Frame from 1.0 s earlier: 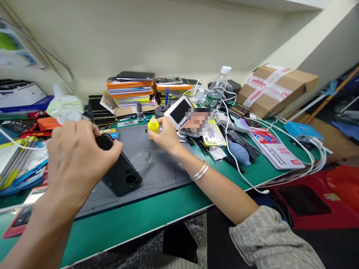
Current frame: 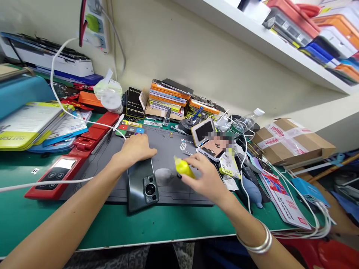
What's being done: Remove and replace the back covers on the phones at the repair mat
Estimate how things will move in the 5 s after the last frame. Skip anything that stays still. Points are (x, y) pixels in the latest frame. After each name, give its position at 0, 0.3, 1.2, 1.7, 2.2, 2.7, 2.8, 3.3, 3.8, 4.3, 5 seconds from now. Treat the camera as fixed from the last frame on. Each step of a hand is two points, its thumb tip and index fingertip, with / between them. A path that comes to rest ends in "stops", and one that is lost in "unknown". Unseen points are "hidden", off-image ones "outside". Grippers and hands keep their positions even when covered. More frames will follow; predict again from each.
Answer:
dark green smartphone: (142, 183) (141, 188) (157, 163) (156, 169) (147, 167) (157, 156) (158, 154) (156, 157) (148, 160) (154, 158) (153, 159)
yellow squeeze bottle: (183, 168) (172, 143) stops
clear plastic pry pick: (163, 176) (163, 176) (159, 179) (157, 180) (154, 181) (153, 182) (152, 181) (151, 184) (152, 182) (152, 182) hidden
left hand: (152, 148)/(145, 146) (152, 148)/(145, 145) (154, 143)/(158, 145) (157, 160)/(163, 157) (157, 154)/(149, 149) (166, 147)/(158, 144) (166, 146)/(159, 143) (164, 149)/(158, 144) (157, 145)/(150, 144) (162, 152)/(158, 152) (162, 149)/(158, 148)
right hand: (183, 172)/(180, 162) (173, 146)/(174, 139) (163, 177)/(157, 179) (159, 179)/(156, 181) (161, 180)/(155, 184) (158, 178)/(155, 181) (158, 178)/(155, 181) (154, 182)/(152, 184) (157, 182)/(151, 185) (160, 182)/(158, 190) (163, 178)/(158, 183)

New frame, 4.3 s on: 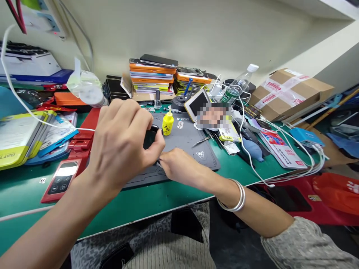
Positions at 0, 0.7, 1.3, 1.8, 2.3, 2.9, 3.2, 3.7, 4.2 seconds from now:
dark green smartphone: (150, 139) (150, 140) (152, 141) (145, 143) (110, 140) (135, 152) (145, 156) stops
clear plastic pry pick: (159, 164) hidden hidden hidden (145, 148) (178, 156) (177, 160) (176, 163) (177, 164)
left hand: (156, 131)/(153, 132) (156, 128)/(152, 128) (159, 128)/(153, 127) (154, 120)/(142, 121) (74, 121)/(72, 123) unknown
right hand: (165, 162)/(166, 169) (167, 157)/(164, 162) (162, 164)/(162, 169) (163, 163)/(163, 170) (156, 148)/(157, 154) (183, 154)/(187, 161) (183, 160)/(184, 169) (181, 161)/(177, 167) (187, 158)/(180, 165)

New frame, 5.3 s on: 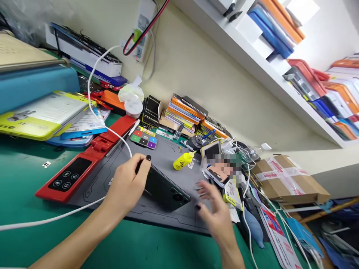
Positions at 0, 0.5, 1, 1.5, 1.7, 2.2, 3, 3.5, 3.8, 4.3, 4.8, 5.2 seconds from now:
dark green smartphone: (165, 188) (192, 217) (139, 219) (140, 217) (139, 221) (136, 227) (167, 182) (165, 180) (164, 183) (164, 183) (164, 180) (161, 178)
metal razor blade: (150, 172) (150, 172) (149, 171) (148, 173) (149, 172) (159, 174) (186, 178) (178, 172) (179, 170) (175, 161) (174, 155) (170, 149)
left hand: (149, 159)/(148, 169) (196, 209)/(202, 208) (131, 185)/(174, 214) (135, 182)/(170, 198) (131, 183)/(170, 200) (130, 190)/(164, 199) (163, 161)/(179, 167) (168, 161)/(184, 164) (162, 163)/(179, 166) (158, 161)/(176, 168) (160, 154)/(180, 168) (159, 146)/(177, 157)
right hand: (196, 196)/(201, 180) (204, 175)/(199, 176) (154, 177)/(150, 169) (152, 175)/(151, 175) (152, 176)/(150, 170) (152, 177)/(150, 177) (201, 183)/(194, 180) (194, 179)/(183, 172) (194, 179)/(184, 172) (188, 162)/(180, 167) (180, 153)/(179, 158) (175, 147)/(172, 150)

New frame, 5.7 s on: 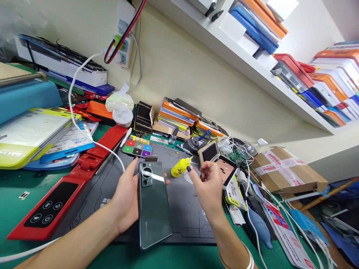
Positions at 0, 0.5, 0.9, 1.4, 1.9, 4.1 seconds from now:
dark green smartphone: (154, 204) (156, 213) (155, 216) (155, 217) (155, 216) hidden
yellow squeeze bottle: (181, 167) (181, 173) (182, 176) (184, 177) (184, 177) (174, 162)
metal razor blade: (151, 158) (154, 163) (155, 164) (156, 165) (156, 165) hidden
left hand: (143, 159)/(165, 172) (143, 161)/(168, 178) (144, 162)/(170, 182) (145, 162)/(170, 182) (145, 163)/(171, 183) outside
right hand: (190, 166)/(198, 167) (183, 178)/(182, 170) (185, 179)/(184, 176) (188, 180)/(186, 176) (188, 180)/(187, 175) unknown

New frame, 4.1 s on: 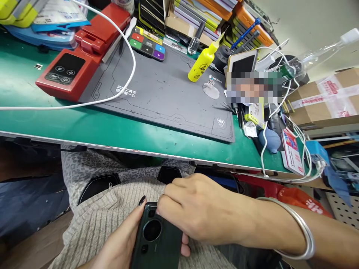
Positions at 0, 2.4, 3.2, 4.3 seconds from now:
dark green smartphone: (157, 239) hidden (148, 244) (150, 245)
right hand: (162, 248)/(171, 215) (160, 199)/(172, 200) (157, 198)/(172, 198) (160, 204)/(171, 203)

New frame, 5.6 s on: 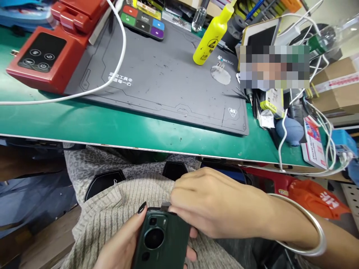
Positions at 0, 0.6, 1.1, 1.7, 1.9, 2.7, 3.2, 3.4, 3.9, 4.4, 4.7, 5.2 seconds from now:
dark green smartphone: (163, 241) (161, 239) (160, 238) (161, 246) (161, 248) (158, 247) (149, 246) (143, 240) (135, 234) (136, 234) (138, 235) (144, 238)
metal razor blade: (166, 205) (161, 200) (158, 196) (162, 201) (162, 201) (159, 200) (158, 204) (167, 172) (158, 214) (157, 211) (161, 210) (162, 208)
left hand: (153, 204)/(189, 233) (155, 206)/(187, 227) (149, 194)/(186, 218) (152, 199)/(188, 221) (151, 200)/(186, 218) (152, 202)/(185, 221) (141, 197)/(175, 215) (134, 198)/(161, 206) (122, 193)/(139, 193) (132, 189)/(143, 188) (132, 198)/(142, 189) (142, 197)/(150, 193)
right hand: (172, 212)/(189, 218) (163, 209)/(177, 217) (160, 198)/(175, 201) (158, 198)/(171, 205) (158, 199)/(171, 206) (162, 198)/(183, 198) (164, 197)/(180, 203) (170, 179)/(180, 194) (163, 216)/(171, 234) (162, 218)/(170, 235) (166, 217)/(167, 234) (163, 207)/(176, 228)

